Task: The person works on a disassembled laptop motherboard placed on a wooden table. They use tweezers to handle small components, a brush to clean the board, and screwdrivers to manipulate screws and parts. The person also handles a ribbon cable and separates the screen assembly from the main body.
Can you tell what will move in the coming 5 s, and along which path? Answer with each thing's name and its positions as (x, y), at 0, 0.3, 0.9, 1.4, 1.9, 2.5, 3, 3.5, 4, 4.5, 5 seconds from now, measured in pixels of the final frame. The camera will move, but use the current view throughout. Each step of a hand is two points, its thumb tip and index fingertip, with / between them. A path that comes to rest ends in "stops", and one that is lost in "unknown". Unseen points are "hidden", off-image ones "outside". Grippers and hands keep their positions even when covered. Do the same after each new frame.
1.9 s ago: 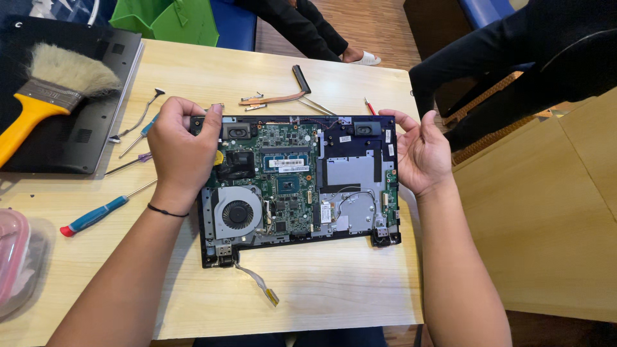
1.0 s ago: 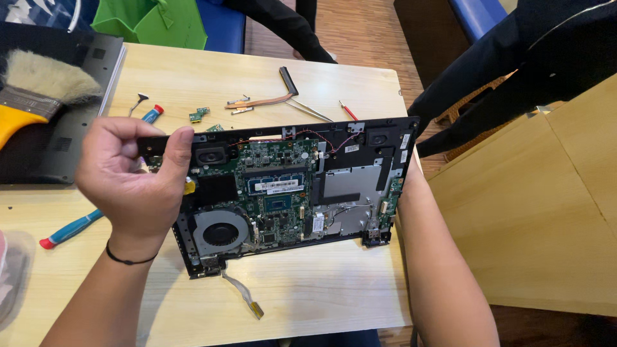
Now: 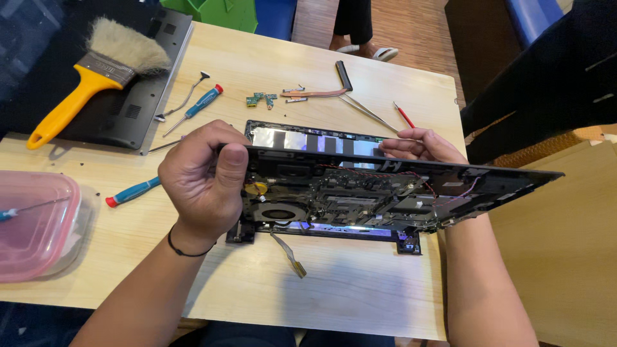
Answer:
laptop base with exposed motherboard: (347, 198) (346, 194) (333, 163) (339, 177) (335, 174) (337, 164) (337, 158) stops
left hand: (239, 146)/(245, 161) (223, 130)/(229, 147) (189, 110)/(198, 133) (198, 162)/(203, 159) (179, 156)/(183, 154) (173, 126)/(175, 137) (177, 116)/(208, 108) (188, 108)/(218, 109) (208, 113)/(223, 112) (214, 110)/(230, 119) (212, 108)/(220, 139)
right hand: (428, 135)/(402, 135) (474, 126)/(426, 140) (441, 163)/(413, 147) (444, 183)/(424, 159) (442, 180)/(427, 160) (452, 167)/(435, 144) (446, 156)/(433, 132) (441, 154)/(428, 133) (435, 153)/(418, 136) (405, 189)/(411, 199) (410, 186)/(414, 205)

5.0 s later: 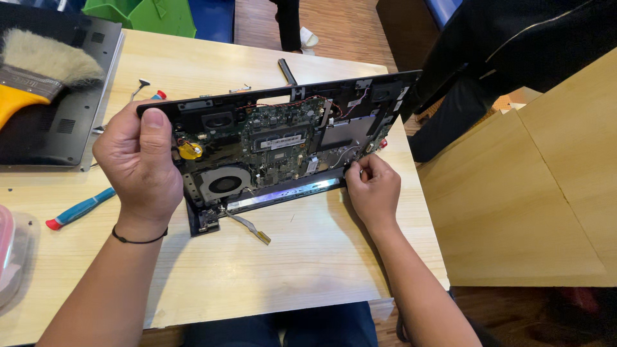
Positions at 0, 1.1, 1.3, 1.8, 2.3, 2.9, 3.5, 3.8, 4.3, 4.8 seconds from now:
laptop base with exposed motherboard: (284, 145) (291, 148) (289, 146) (289, 147) (289, 145) (290, 146) (296, 148) (298, 151) stops
left hand: (152, 109)/(165, 140) (161, 117)/(180, 121) (155, 114)/(172, 132) (156, 112)/(168, 138) (156, 114)/(172, 128) (160, 116)/(176, 122) (166, 122)/(182, 126) (171, 128)/(185, 134) (176, 128)/(191, 134) (176, 132)/(190, 127)
right hand: (357, 166)/(362, 182) (367, 161)/(369, 172) (370, 161)/(371, 170) (365, 163)/(363, 162) (360, 154)/(361, 156) (361, 159)/(360, 159) (371, 153)/(372, 157) (375, 153)/(376, 156) (373, 152)/(369, 158) (375, 149)/(373, 151)

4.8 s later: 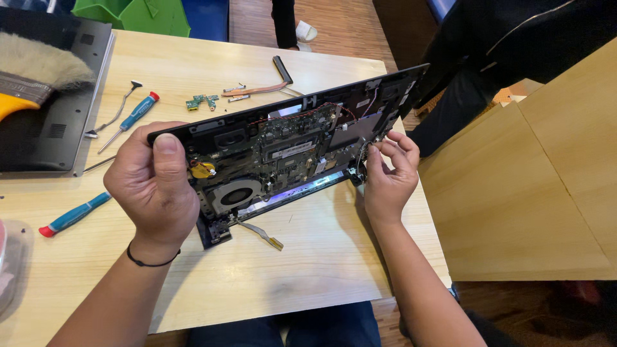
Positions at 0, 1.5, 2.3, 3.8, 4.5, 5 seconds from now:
laptop base with exposed motherboard: (297, 150) (297, 154) (272, 131) (234, 105) stops
gray ribbon cable with gold connector: (261, 232) (261, 232) (261, 232) (199, 224) (213, 236) (225, 201)
left hand: (165, 135)/(180, 130) (182, 153)/(200, 145) (101, 132)/(126, 139) (92, 99)/(123, 108) (83, 103)/(110, 110) (105, 112)/(129, 121)
right hand: (374, 147)/(371, 148) (375, 147)/(383, 154) (361, 160)/(353, 149) (218, 186)/(223, 191) (231, 187)/(234, 190) (230, 186)/(234, 189)

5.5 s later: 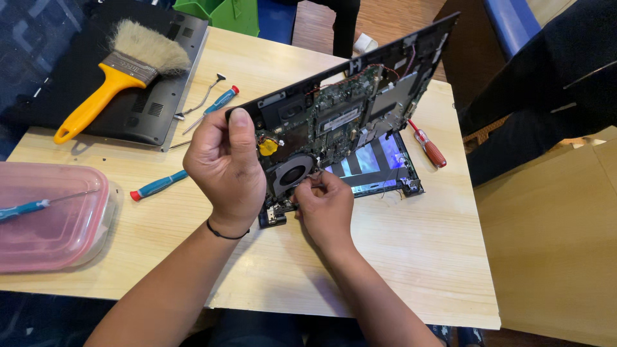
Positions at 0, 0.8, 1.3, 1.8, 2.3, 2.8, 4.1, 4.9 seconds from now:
laptop base with exposed motherboard: (339, 120) (333, 110) (319, 97) (315, 93) (299, 93) (305, 95) (293, 69) (440, 267)
gray ribbon cable with gold connector: (303, 198) (307, 200) (300, 192) (302, 194) (300, 213) (292, 218) (315, 207) (323, 208)
left hand: (238, 112)/(250, 120) (211, 107)/(227, 117) (192, 92)/(211, 103) (190, 89)/(210, 104) (178, 84)/(197, 98) (177, 87)/(197, 116) (131, 61)/(147, 68) (332, 184)/(333, 196)
right hand: (302, 184)/(298, 186) (305, 181)/(307, 184) (301, 187)/(298, 193) (304, 178)/(306, 187) (301, 191)/(300, 189) (295, 203)/(297, 210) (367, 151)/(364, 135) unknown

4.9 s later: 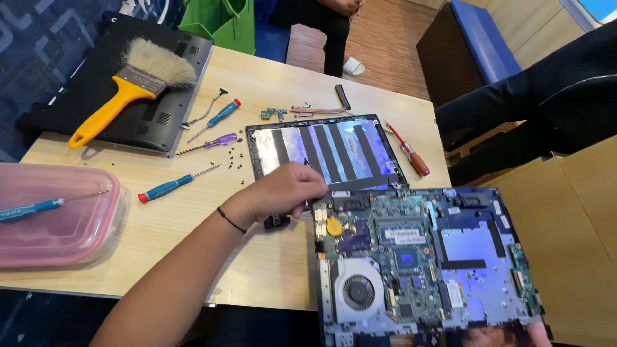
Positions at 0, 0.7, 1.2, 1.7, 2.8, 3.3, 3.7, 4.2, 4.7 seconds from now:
laptop base with exposed motherboard: (424, 265) (390, 278) (375, 283) (357, 258) (333, 197) stops
laptop screen assembly with foil backing: (323, 157) (323, 157) (323, 157) (323, 157) (336, 77) (328, 94) (328, 94) (328, 94) (324, 104)
gray ribbon cable with gold connector: (318, 209) (323, 210) (311, 210) (307, 174) (275, 100) (241, 85) (248, 65) (254, 144) (254, 144)
left hand: (326, 187)/(327, 198) (311, 211)/(327, 198) (291, 198)/(308, 208) (300, 171)/(303, 166) (285, 57)/(277, 69) (260, 33)/(255, 44) (257, 23)/(261, 37) (247, 12)/(291, 47) (263, 88)/(258, 85)

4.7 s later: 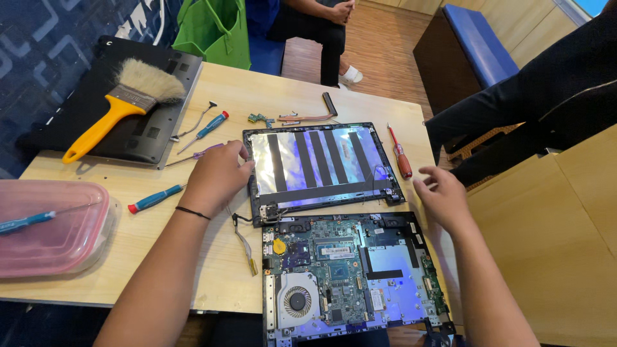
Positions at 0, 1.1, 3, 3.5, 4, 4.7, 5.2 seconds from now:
laptop screen assembly with foil backing: (320, 166) (284, 110) (307, 155) (310, 158) (311, 157) (311, 164) (309, 168)
red screwdriver: (399, 151) (402, 147) (388, 147) (388, 147) (388, 147) (395, 143) (392, 143)
left hand: (251, 166)/(244, 160) (211, 113)/(211, 94) (249, 147)/(249, 134) (247, 154)/(244, 140) (245, 158)/(242, 142) (246, 156)/(242, 142) (256, 128)/(263, 124)
right hand: (412, 182)/(419, 170) (400, 165)/(404, 149) unknown

